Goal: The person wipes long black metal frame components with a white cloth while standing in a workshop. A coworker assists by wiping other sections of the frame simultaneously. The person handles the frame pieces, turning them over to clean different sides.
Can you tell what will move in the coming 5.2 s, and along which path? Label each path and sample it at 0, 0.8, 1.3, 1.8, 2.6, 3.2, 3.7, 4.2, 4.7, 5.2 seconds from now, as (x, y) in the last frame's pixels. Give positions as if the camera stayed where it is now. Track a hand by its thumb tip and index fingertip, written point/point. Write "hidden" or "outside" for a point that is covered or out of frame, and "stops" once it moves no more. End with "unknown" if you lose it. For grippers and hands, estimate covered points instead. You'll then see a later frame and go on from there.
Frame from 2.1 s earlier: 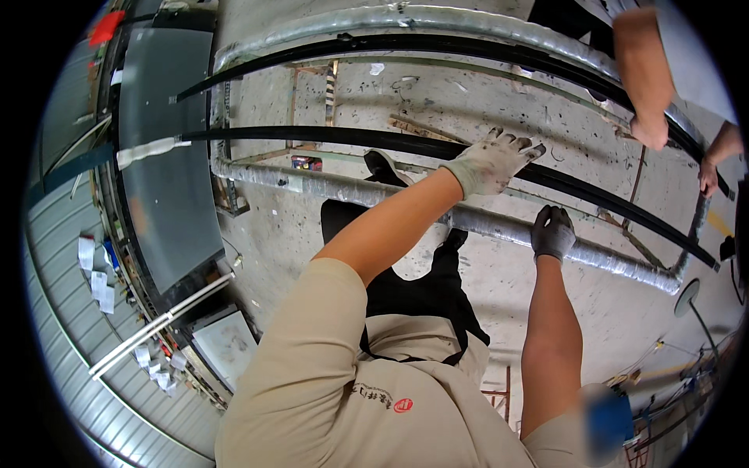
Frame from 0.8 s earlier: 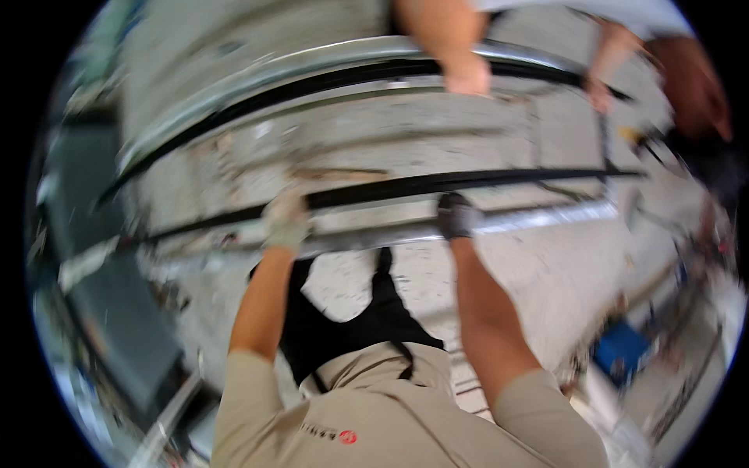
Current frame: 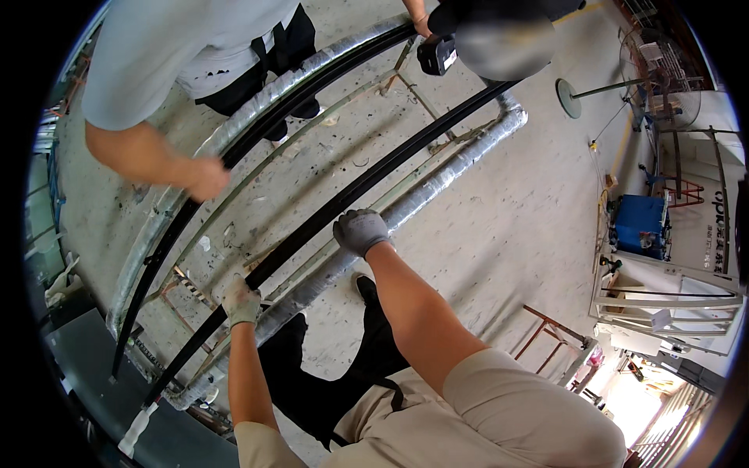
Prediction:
crumpled white cloth: hidden (251, 294) (224, 339) (274, 377) (245, 424) (233, 447) (180, 429) (163, 414) (165, 411) (157, 413)
left hand: (253, 291)/(243, 285) (247, 280)/(251, 282) (204, 322)/(200, 317) (250, 370)/(249, 360) (236, 422)/(235, 419) (229, 448)/(227, 446) (177, 434)/(179, 424) (159, 410)/(158, 406) (165, 413)/(165, 406) (151, 406)/(155, 406)
right hand: (339, 225)/(349, 228) (339, 281)/(348, 283) (338, 312)/(345, 310) (288, 382)/(290, 370) (243, 423)/(252, 422) (220, 450)/(221, 442) (177, 440)/(175, 427) (165, 423)/(165, 413) (163, 422)/(167, 419) (154, 411)/(159, 412)

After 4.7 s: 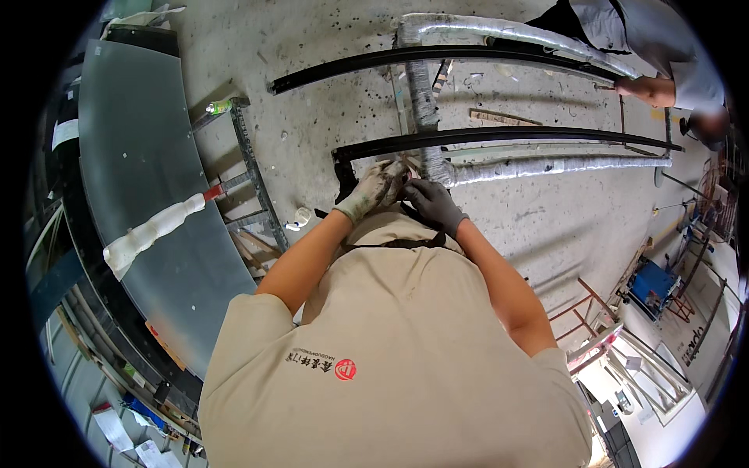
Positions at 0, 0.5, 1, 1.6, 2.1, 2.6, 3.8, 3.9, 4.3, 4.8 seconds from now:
long black metal frame bar: (515, 133) (515, 133) (515, 133) (515, 133) (515, 135) (500, 125) (500, 119) (505, 118) (509, 118) (551, 123)
crumpled white cloth: (396, 179) (404, 172) (401, 162) (319, 181) (339, 172) (326, 173) (335, 216) (335, 216) (319, 206) (288, 209)
small thin metal blade: hidden hidden hidden (437, 162) (440, 152) (444, 135) (580, 151) (583, 151) (619, 155) (639, 161)
left hand: (400, 181)/(403, 171) (410, 155)/(414, 158) (404, 141)/(408, 142) (303, 165)/(312, 168) (335, 145)/(338, 146) (321, 142)/(327, 139) (339, 278)/(257, 124) (339, 284)/(251, 125) (298, 270)/(224, 122) (241, 275)/(202, 122)
right hand: (404, 191)/(402, 190) (416, 164)/(408, 172) (424, 156)/(420, 151) (441, 168)/(442, 167) (440, 166)/(441, 167) (456, 150)/(455, 151) (598, 161)/(604, 153) (602, 160)/(608, 154) (630, 170)/(632, 165) (646, 178)/(644, 174)

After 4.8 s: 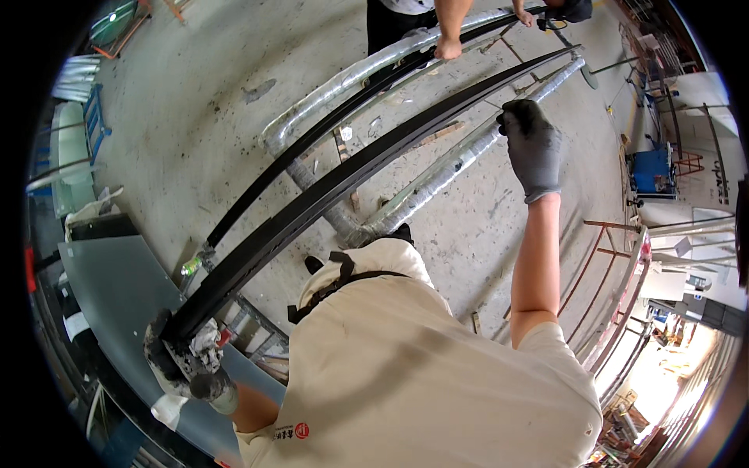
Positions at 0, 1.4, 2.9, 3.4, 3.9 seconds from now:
long black metal frame bar: (372, 158) (469, 105) (453, 114) (481, 94) (498, 90)
crumpled white cloth: (206, 344) (195, 344) (199, 345) (205, 338) (213, 320)
left hand: (186, 382)/(151, 316) (176, 373)/(136, 306) (177, 386)/(133, 314) (171, 334)/(149, 310) (174, 332)/(165, 294)
right hand: (510, 114)/(508, 111) (492, 105)/(493, 103) (481, 114)/(481, 111) (470, 117)/(474, 114) (455, 130)/(458, 126)

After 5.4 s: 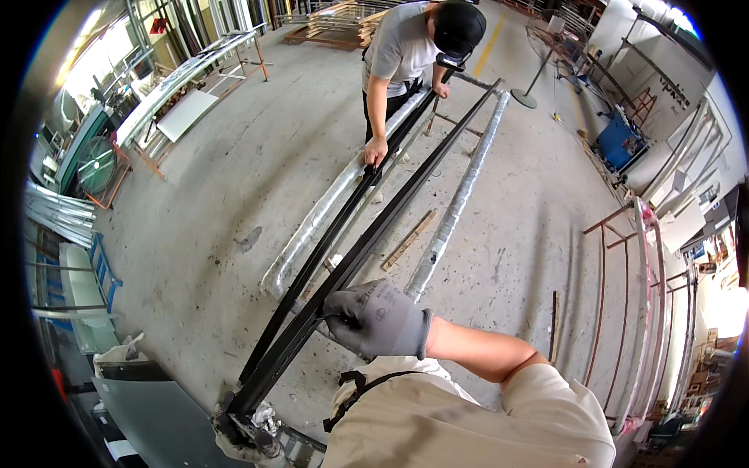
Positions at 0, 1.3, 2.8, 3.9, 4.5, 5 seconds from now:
long black metal frame bar: (380, 226) (295, 306) (288, 313) (282, 320) (281, 323) (280, 327)
crumpled white cloth: (264, 419) (252, 410) (251, 403) (251, 409) stops
small thin metal blade: hidden (326, 289) (311, 304) (309, 310) (312, 312) (311, 318)
left hand: (260, 434)/(221, 399) (256, 430)/(203, 384) (261, 408)/(211, 376) (266, 419)/(215, 376) (285, 437)/(208, 382) (286, 441)/(208, 384)
right hand: (335, 326)/(335, 316) (349, 282)/(332, 280) (339, 302)/(318, 296) (344, 301)/(317, 303) (341, 297)/(316, 303) (338, 307)/(320, 308)

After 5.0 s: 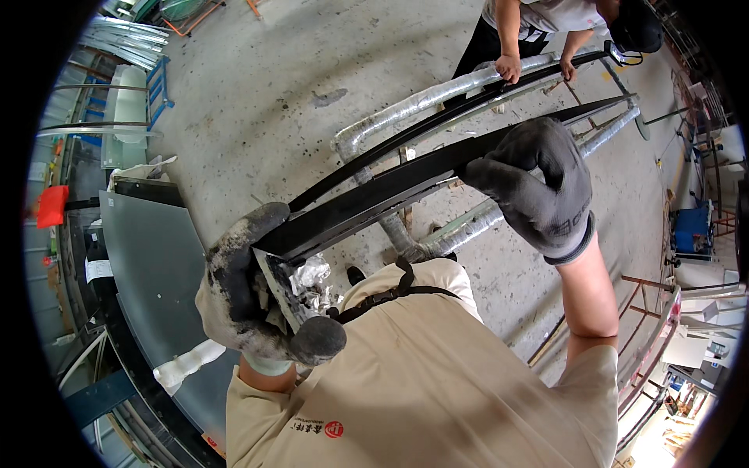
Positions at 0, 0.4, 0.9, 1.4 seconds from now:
long black metal frame bar: (439, 164) (435, 170) (419, 176) (544, 121)
left hand: (359, 347)/(249, 209) (342, 340)/(260, 218) (333, 347)/(251, 221) (311, 291)/(262, 204)
right hand: (485, 184)/(477, 172) (479, 192)/(466, 183) (470, 190)/(457, 189) (467, 196)/(456, 176)

